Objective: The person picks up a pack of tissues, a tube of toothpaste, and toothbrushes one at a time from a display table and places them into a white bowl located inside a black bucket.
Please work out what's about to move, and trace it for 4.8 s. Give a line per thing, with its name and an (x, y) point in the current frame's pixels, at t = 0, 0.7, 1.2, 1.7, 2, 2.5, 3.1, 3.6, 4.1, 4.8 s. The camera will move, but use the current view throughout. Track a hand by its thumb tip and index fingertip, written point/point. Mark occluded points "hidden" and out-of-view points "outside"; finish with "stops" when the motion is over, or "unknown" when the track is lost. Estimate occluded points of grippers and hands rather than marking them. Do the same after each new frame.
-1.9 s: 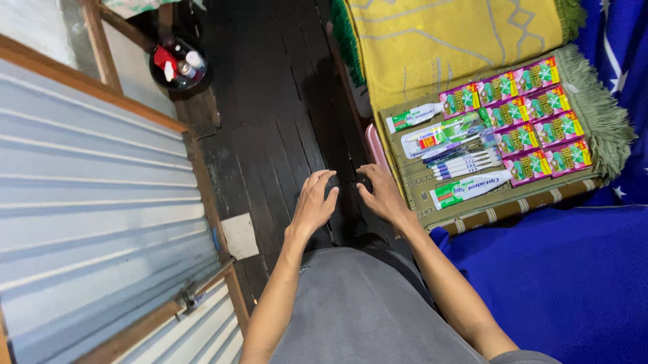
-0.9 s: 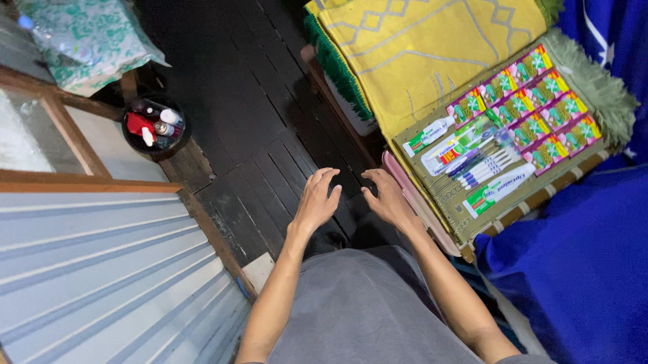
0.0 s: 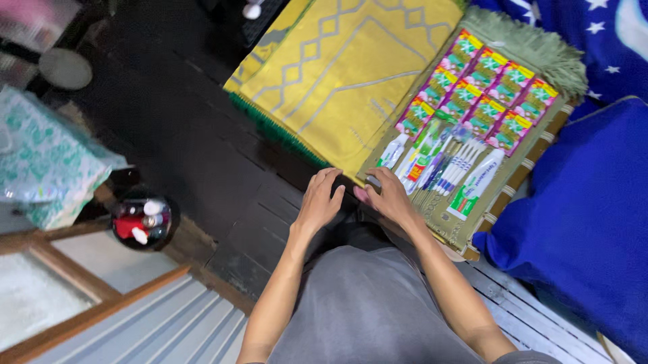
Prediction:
small white and green toothpaste tube: (392, 153) (392, 153) (388, 158) (385, 162) (382, 166) (384, 169) (413, 201) (455, 288) (477, 356) outside
left hand: (342, 188)/(339, 170) (378, 160)/(383, 146) (382, 155)/(390, 138) (382, 153)/(392, 135) (380, 154)/(390, 139) (384, 155)/(395, 151) (419, 194)/(430, 188) (462, 297)/(479, 291) outside outside
right hand: (368, 187)/(368, 172) (401, 170)/(406, 159) (390, 164)/(406, 148) (388, 160)/(407, 147) (389, 162)/(399, 150) (393, 162)/(401, 156) (427, 204)/(431, 200) (475, 312)/(479, 306) outside outside

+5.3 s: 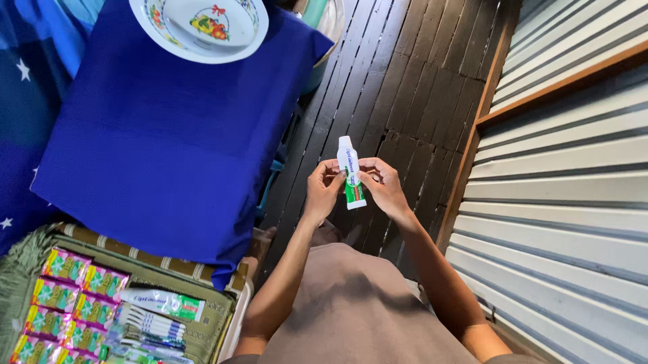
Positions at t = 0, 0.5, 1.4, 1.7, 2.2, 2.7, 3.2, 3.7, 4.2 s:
small white and green toothpaste tube: (350, 173) (349, 151) (378, 72) (389, 54) (399, 41) (396, 7) outside outside outside
left hand: (344, 172)/(344, 164) (341, 143)/(341, 137) (379, 51)/(376, 46) (396, 28)/(392, 24) (408, 13)/(404, 11) outside outside outside outside
right hand: (360, 174)/(356, 165) (356, 145)/(353, 138) (393, 50)/(388, 46) (407, 29)/(401, 27) (421, 11)/(416, 11) outside outside outside outside

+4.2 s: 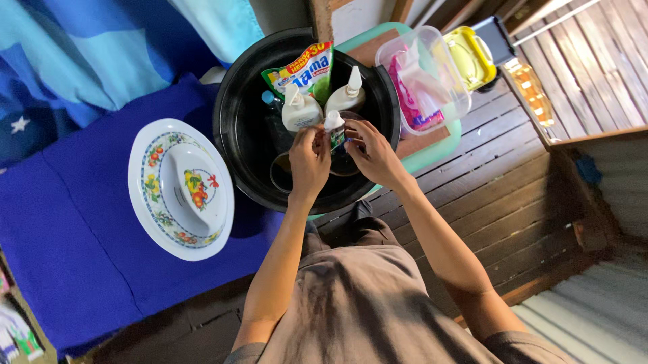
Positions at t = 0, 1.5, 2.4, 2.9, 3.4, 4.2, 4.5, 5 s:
left hand: (327, 133)/(326, 127) (297, 177)/(287, 163) (169, 356)/(154, 355) outside outside outside outside outside
right hand: (347, 144)/(344, 121) (316, 157)/(303, 135) (178, 334)/(156, 327) outside outside outside outside outside

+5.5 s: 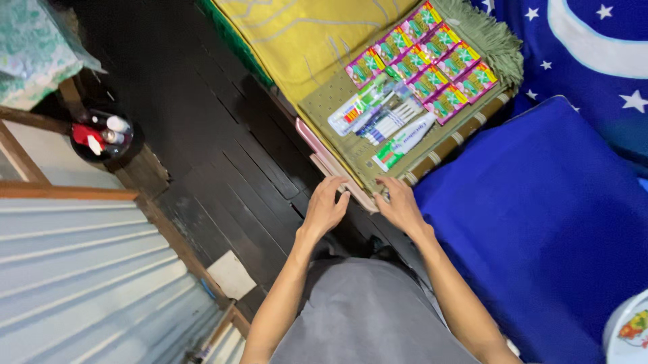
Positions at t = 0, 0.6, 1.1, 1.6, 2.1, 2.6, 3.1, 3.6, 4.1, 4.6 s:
large white and green toothpaste tube: (404, 141) (404, 141) (404, 141) (404, 141) (404, 141) (403, 141) (392, 152) (384, 150) (390, 158) (411, 205)
left hand: (347, 193)/(346, 180) (340, 179)/(342, 166) (367, 158)/(373, 145) (398, 140)/(405, 125) (406, 139)/(418, 115) (398, 138)/(412, 116) (392, 132)/(403, 122) (390, 129)/(396, 124) (397, 140)/(402, 137) (423, 192)/(426, 192)
right hand: (375, 196)/(377, 179) (366, 187)/(372, 173) (383, 168)/(391, 155) (407, 149)/(418, 136) (408, 145)/(426, 132) (409, 145)/(424, 135) (404, 148)/(411, 143) (396, 145)/(403, 141) (410, 149)/(407, 148) (433, 206)/(432, 205)

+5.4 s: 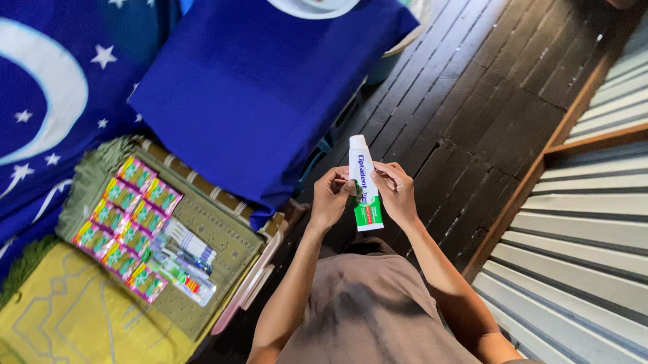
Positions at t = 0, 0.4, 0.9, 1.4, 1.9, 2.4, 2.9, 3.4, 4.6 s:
large white and green toothpaste tube: (364, 183) (392, 159) (418, 88) (421, 63) (431, 42) outside outside outside outside
left hand: (355, 181)/(355, 171) (385, 154)/(385, 145) (412, 80)/(415, 68) (413, 51)/(419, 39) (424, 28)/(430, 18) outside outside outside outside
right hand: (373, 174)/(370, 165) (403, 151)/(403, 138) (431, 75)/(432, 62) (436, 49)/(435, 37) (446, 27)/(447, 17) outside outside outside outside

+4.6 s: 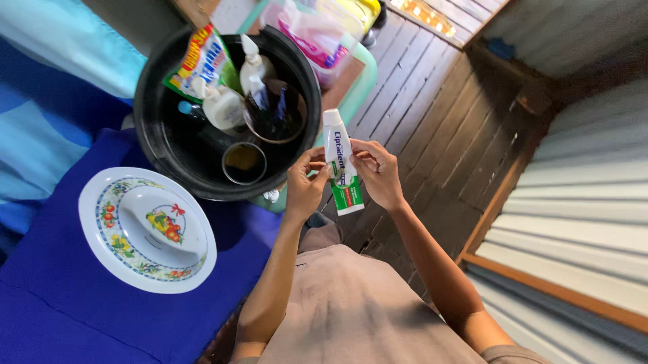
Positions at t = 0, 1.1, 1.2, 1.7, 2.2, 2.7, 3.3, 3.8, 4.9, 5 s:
large white and green toothpaste tube: (342, 163) (251, 99) (248, 93) (242, 94) (246, 109) (247, 113) stops
left hand: (329, 168)/(330, 149) (245, 105)/(237, 96) (240, 97)/(232, 90) (247, 94)/(238, 91) (249, 105)/(225, 95) (256, 113)/(229, 102) (263, 130)/(245, 123) (253, 201)/(238, 199) outside outside
right hand: (351, 158)/(348, 142) (268, 90)/(252, 75) (265, 86)/(248, 69) (254, 80)/(234, 66) (259, 93)/(237, 79) (265, 96)/(247, 86) (271, 114)/(249, 110) (258, 175)/(239, 176) (273, 362)/outside outside

